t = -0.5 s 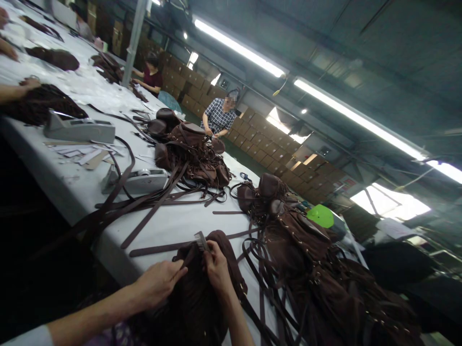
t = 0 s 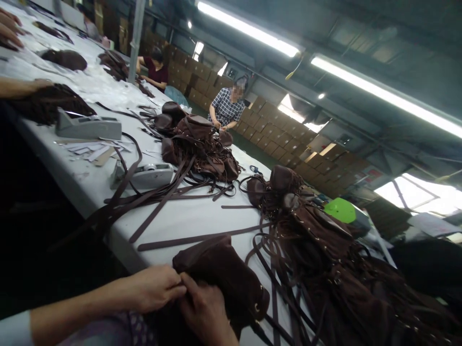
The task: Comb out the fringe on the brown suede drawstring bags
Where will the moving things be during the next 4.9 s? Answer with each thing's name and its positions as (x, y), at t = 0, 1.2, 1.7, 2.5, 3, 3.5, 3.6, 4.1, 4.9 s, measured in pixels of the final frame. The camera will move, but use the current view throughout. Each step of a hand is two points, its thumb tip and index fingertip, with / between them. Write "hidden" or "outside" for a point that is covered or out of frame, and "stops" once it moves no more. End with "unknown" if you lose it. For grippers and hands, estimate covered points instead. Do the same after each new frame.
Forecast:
pale wide-tooth comb: hidden (197, 328) hidden hidden (234, 316) (190, 287) (186, 294) outside (177, 275)
brown suede fringed drawstring bag: (217, 286) hidden hidden (207, 264) (217, 267) (217, 268) (209, 266) (209, 254) (205, 251)
right hand: (182, 294)/(179, 274) outside/(214, 341) unknown

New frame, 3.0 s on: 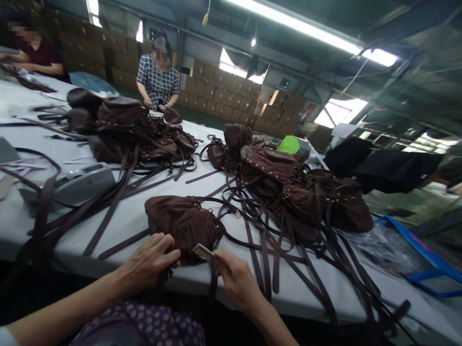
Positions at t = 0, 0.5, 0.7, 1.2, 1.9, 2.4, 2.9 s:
pale wide-tooth comb: (205, 254) (164, 255) (162, 262) (144, 326) (153, 254) (147, 276) (204, 242)
brown suede fringed drawstring bag: (185, 229) (180, 229) (179, 232) (177, 223) (175, 223) (173, 223) (161, 229)
left hand: (174, 258)/(179, 258) (146, 223)/(152, 225) (150, 217)/(140, 208) (154, 196)/(154, 188) (179, 211)/(181, 202) (175, 210)/(179, 199) (172, 263)/(180, 246)
right hand: (217, 260)/(208, 259) (175, 261)/(162, 265) (174, 265)/(162, 272) (159, 325)/(159, 333) (172, 255)/(160, 253) (158, 279)/(154, 282) (205, 244)/(205, 244)

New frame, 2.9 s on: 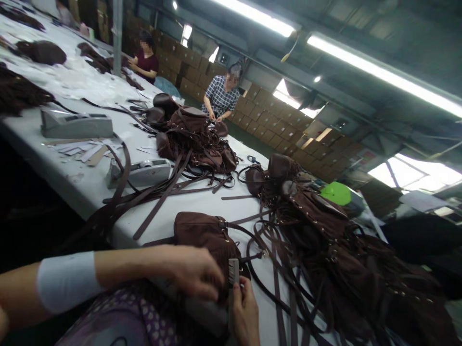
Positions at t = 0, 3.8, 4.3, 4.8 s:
pale wide-tooth comb: (233, 279) outside outside outside
brown suede fringed drawstring bag: (204, 250) outside (179, 340) (183, 296)
left hand: (208, 296)/(217, 278) (180, 336)/(177, 318) (192, 315)/(190, 294) (216, 279)/(244, 277)
right hand: (236, 283)/(232, 281) outside outside outside/(251, 333)

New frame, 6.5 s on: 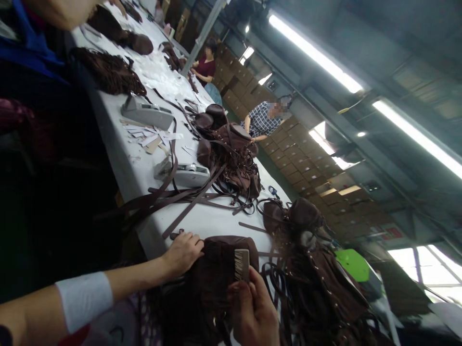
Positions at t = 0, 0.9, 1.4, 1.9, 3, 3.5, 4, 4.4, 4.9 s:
pale wide-tooth comb: (242, 272) (195, 257) (163, 295) (219, 277) (165, 286) (215, 289) (213, 290) (214, 280) (219, 281)
brown suede fringed drawstring bag: (217, 284) (218, 278) (211, 263) hidden (208, 265) (208, 271) (211, 259) (205, 266) (203, 266)
left hand: (203, 252)/(202, 250) (240, 246)/(238, 239) (233, 221)/(229, 218) unknown
right hand: (240, 277)/(241, 263) (208, 274)/(198, 251) (174, 315)/(165, 288) (225, 287)/(219, 267) (177, 316)/(170, 279) (216, 293)/(215, 272) (214, 301)/(215, 272) (216, 278)/(215, 268) (223, 276)/(222, 266)

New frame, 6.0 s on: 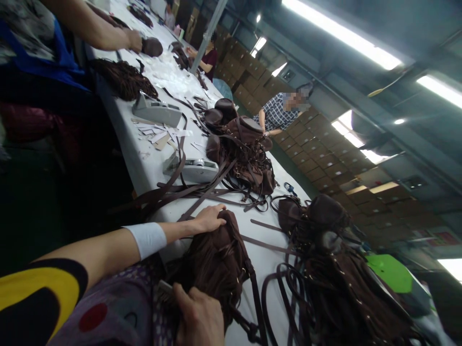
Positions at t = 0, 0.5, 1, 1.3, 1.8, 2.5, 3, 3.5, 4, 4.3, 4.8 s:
pale wide-tooth comb: (167, 288) (181, 300) (220, 278) (238, 285) (232, 265) (179, 286) (235, 285) (202, 296) (202, 310) (228, 316) (238, 295)
brown suede fringed drawstring bag: (213, 263) (215, 263) (214, 262) (216, 268) (215, 268) (214, 265) (210, 268) (207, 272) (211, 272) (215, 275) (217, 257)
left hand: (226, 219)/(224, 210) (217, 245)/(213, 260) (223, 233)/(217, 240) (233, 258)/(232, 254) (219, 253)/(228, 264) (232, 268)/(242, 256) (217, 281)/(237, 257) (229, 273)/(239, 258) (237, 268)/(243, 251) (243, 267)/(242, 275) (251, 255)/(237, 261)
right hand: (181, 319)/(171, 286) (190, 306)/(185, 291) (220, 288)/(217, 271) (238, 284)/(239, 275) (235, 268)/(237, 260) (182, 313)/(178, 296) (245, 300)/(238, 283) (213, 305)/(205, 302) (206, 320)/(197, 307) (230, 322)/(222, 299) unknown

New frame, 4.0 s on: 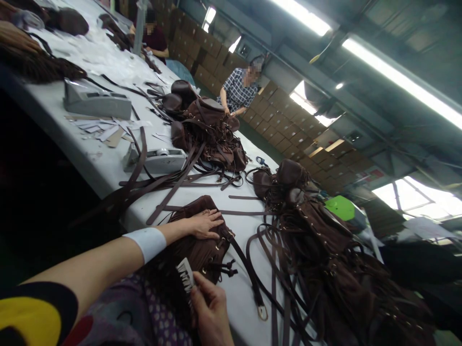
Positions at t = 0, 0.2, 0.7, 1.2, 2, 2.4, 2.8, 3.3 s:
pale wide-tooth comb: (187, 279) (210, 275) (218, 257) (223, 243) (195, 285) (235, 281) (225, 231) (234, 255)
brown suede fringed drawstring bag: (195, 248) (194, 248) (196, 233) (197, 237) (196, 237) (200, 237) (196, 240) (195, 239)
left hand: (219, 238)/(224, 223) (220, 234)/(222, 242) (228, 223)/(217, 232) (219, 240)/(215, 233) (217, 255)/(218, 239) (215, 237)/(217, 228) (214, 226)/(211, 223) (234, 210)/(232, 207)
right hand: (191, 285)/(182, 279) (211, 278)/(204, 265) unknown

